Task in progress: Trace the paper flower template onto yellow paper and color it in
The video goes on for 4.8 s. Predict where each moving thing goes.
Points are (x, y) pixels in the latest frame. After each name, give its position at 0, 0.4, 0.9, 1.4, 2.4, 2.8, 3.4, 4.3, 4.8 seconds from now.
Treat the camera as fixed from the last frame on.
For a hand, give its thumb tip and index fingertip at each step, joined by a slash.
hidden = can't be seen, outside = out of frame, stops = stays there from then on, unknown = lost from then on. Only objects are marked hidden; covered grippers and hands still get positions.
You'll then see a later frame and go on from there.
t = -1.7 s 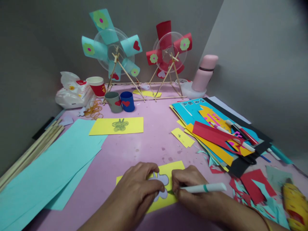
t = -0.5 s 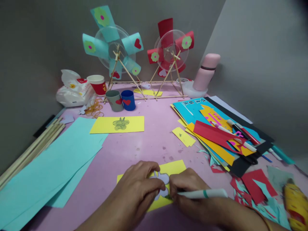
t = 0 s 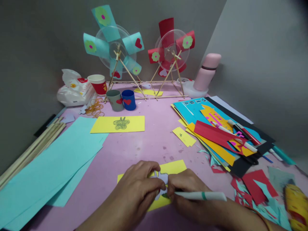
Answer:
white marker with green tip: (197, 196) (197, 197) (196, 199) (202, 190) (196, 205) (196, 200) (202, 187) (190, 200) (193, 200)
left hand: (156, 187)/(165, 194) (156, 186)/(166, 193) (156, 186)/(166, 196) (156, 186)/(167, 193) (157, 188)/(165, 197) (156, 188)/(165, 195) (156, 188)/(168, 192) (155, 188)/(165, 192) (149, 187)/(155, 186)
right hand: (177, 197)/(178, 203) (176, 198)/(177, 204) (175, 201)/(176, 208) (179, 192)/(179, 198) (175, 206)/(177, 212) (174, 201)/(178, 208) (179, 191)/(178, 197) (172, 199)/(167, 198) (174, 190)/(170, 190)

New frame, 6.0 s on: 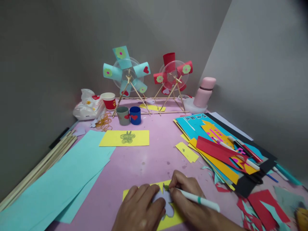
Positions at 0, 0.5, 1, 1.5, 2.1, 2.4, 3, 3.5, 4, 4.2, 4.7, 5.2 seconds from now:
white marker with green tip: (193, 198) (192, 199) (194, 199) (190, 200) (188, 200) (188, 200) (189, 201) (191, 203) (193, 204) (193, 204) (195, 199) (192, 200)
left hand: (158, 205)/(162, 206) (159, 204)/(162, 206) (160, 204)/(162, 206) (158, 204)/(162, 207) (158, 203)/(162, 206) (157, 204)/(160, 207) (157, 204)/(161, 207) (158, 203)/(162, 205) (158, 204)/(162, 205) (158, 203)/(162, 205) (159, 204)/(164, 201) (159, 203)/(165, 200)
right hand: (175, 191)/(174, 193) (173, 189)/(172, 192) (173, 192)/(174, 194) (170, 192)/(170, 195) (168, 191)/(169, 193) (168, 193)/(169, 194) (170, 195)/(169, 195) (171, 199)/(170, 198) (173, 202)/(173, 202) (174, 202)/(173, 202) (175, 192)/(174, 193) (173, 192)/(172, 193)

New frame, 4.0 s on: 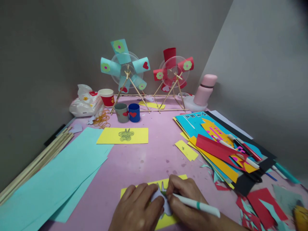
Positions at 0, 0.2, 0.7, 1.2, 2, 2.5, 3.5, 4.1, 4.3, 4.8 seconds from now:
left hand: (156, 203)/(161, 204) (156, 202)/(160, 204) (157, 203)/(163, 200) (157, 202)/(163, 198) stops
right hand: (172, 201)/(172, 201) (173, 201)/(172, 202) (174, 190)/(173, 192) (172, 191)/(171, 192) (173, 195)/(172, 196) (172, 199)/(172, 201) (172, 194)/(171, 194) (172, 198)/(172, 199) (172, 199)/(172, 201) (170, 183)/(167, 188)

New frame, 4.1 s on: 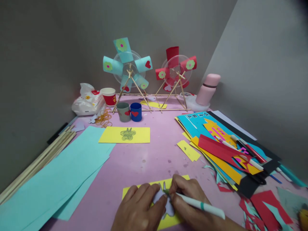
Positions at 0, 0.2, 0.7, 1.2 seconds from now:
white marker with green tip: (196, 203) (196, 203) (197, 199) (198, 219)
right hand: (174, 198)/(174, 200) (175, 200)/(174, 201) (172, 183)/(169, 188) (174, 199)/(168, 206)

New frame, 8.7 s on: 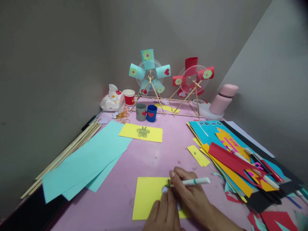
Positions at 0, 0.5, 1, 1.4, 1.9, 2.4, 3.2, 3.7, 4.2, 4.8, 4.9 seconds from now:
white marker with green tip: (190, 182) (197, 178) (216, 189) (215, 229) (202, 223) (195, 221) (194, 213) (193, 213) (193, 215) stops
right hand: (170, 171)/(180, 188) (176, 167)/(181, 184) (194, 168)/(191, 187) (187, 202)/(189, 223) (176, 203)/(176, 215) (172, 196)/(172, 209) (173, 190)/(171, 205) (172, 192)/(171, 203) (171, 192)/(170, 206) (172, 194)/(172, 212) (172, 195)/(172, 213)

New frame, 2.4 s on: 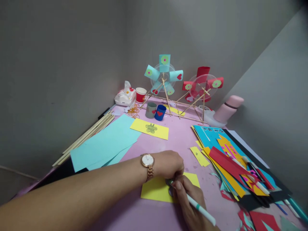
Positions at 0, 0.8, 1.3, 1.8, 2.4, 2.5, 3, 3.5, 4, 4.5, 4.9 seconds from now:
white marker with green tip: (194, 203) (194, 198) (192, 198) (193, 200) (193, 200) (193, 200) (194, 202) (203, 200) (194, 199) (195, 201) (196, 201)
left hand: (178, 181)/(176, 178) (179, 179)/(177, 177) (177, 179)/(177, 178) (176, 179)/(176, 179) (176, 179)/(176, 179) (176, 179)/(176, 179) (175, 178)/(176, 179) (170, 177)/(177, 183) stops
right hand: (176, 182)/(174, 194) (177, 177)/(173, 191) (176, 179)/(172, 190) (175, 179)/(172, 192) (177, 180)/(173, 196) (177, 180)/(173, 197) (177, 180)/(173, 198) (183, 181)/(180, 197) (176, 178)/(174, 194) (176, 180)/(175, 197) (177, 180)/(176, 198)

